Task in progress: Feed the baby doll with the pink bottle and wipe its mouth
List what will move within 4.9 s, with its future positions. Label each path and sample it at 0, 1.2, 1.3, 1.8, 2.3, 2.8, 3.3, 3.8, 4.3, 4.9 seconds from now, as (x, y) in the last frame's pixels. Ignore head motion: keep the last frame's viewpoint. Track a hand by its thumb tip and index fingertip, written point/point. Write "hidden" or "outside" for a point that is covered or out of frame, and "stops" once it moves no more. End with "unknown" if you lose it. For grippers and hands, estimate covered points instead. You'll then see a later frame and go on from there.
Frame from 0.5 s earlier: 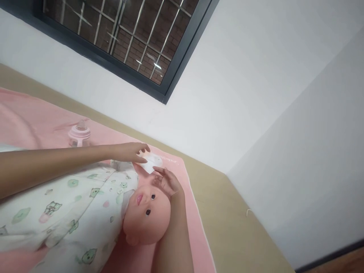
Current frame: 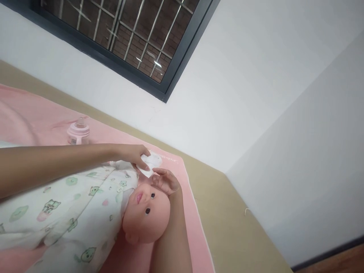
white folded tissue: (148, 166) (128, 192) (127, 195) (128, 190) (134, 183) (136, 188) (138, 186) (127, 188) (126, 192) (132, 184)
left hand: (151, 172)/(147, 168) (121, 196)/(133, 201) (117, 196)/(132, 204) (120, 189)/(133, 195) (133, 187)/(140, 191) (138, 194)/(142, 197) (136, 189)/(143, 192) (124, 194)/(135, 197) (121, 194)/(133, 200) (136, 189)/(139, 190)
right hand: (165, 172)/(153, 170) (158, 167)/(150, 163) stops

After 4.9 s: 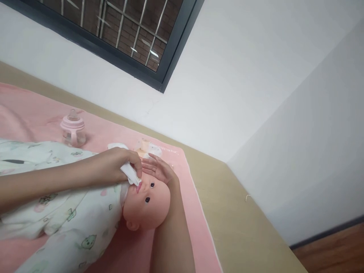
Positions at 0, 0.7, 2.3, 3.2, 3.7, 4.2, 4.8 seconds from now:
pink baby bottle: (73, 130) (73, 130) (73, 130) (73, 130) (68, 126) (74, 118) (83, 137)
clear bottle cap: hidden hidden hidden (169, 166) (170, 165) (175, 164) (124, 111)
white folded tissue: (131, 174) (133, 180) (142, 150) stops
left hand: (134, 179)/(138, 180) (136, 185)/(140, 187) (105, 112)/(103, 103) (69, 125)/(74, 108) (67, 129)/(76, 127) (80, 120)/(89, 112) (85, 149)/(114, 120)
right hand: (155, 159)/(149, 155) (154, 159)/(149, 155) (156, 156)/(156, 148) (181, 155)/(181, 153) (168, 164)/(173, 161) (170, 162)/(177, 158) (129, 128)/(152, 110)

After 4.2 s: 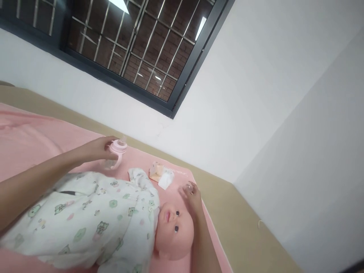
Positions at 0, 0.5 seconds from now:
pink baby bottle: (115, 153) (140, 177)
clear bottle cap: (190, 188) (183, 167)
left hand: (119, 153)/(122, 144) (137, 185)/(152, 158)
right hand: (185, 186)/(189, 181) (178, 173)/(186, 154)

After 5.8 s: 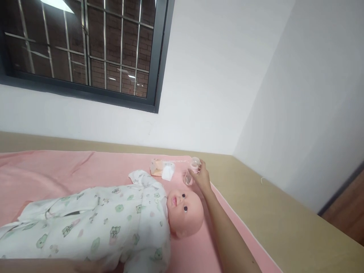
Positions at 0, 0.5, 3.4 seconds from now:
pink baby bottle: (191, 174) (188, 164) (99, 171)
clear bottle cap: (196, 163) (196, 153) (198, 175)
right hand: (190, 169)/(198, 160) (189, 158)/(196, 150) (196, 171)/(195, 168)

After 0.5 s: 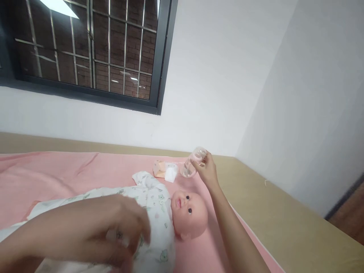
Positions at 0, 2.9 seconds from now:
pink baby bottle: (191, 165) (104, 173)
clear bottle cap: (200, 155) (201, 176)
right hand: (192, 160)/(199, 152) (199, 173)/(198, 170)

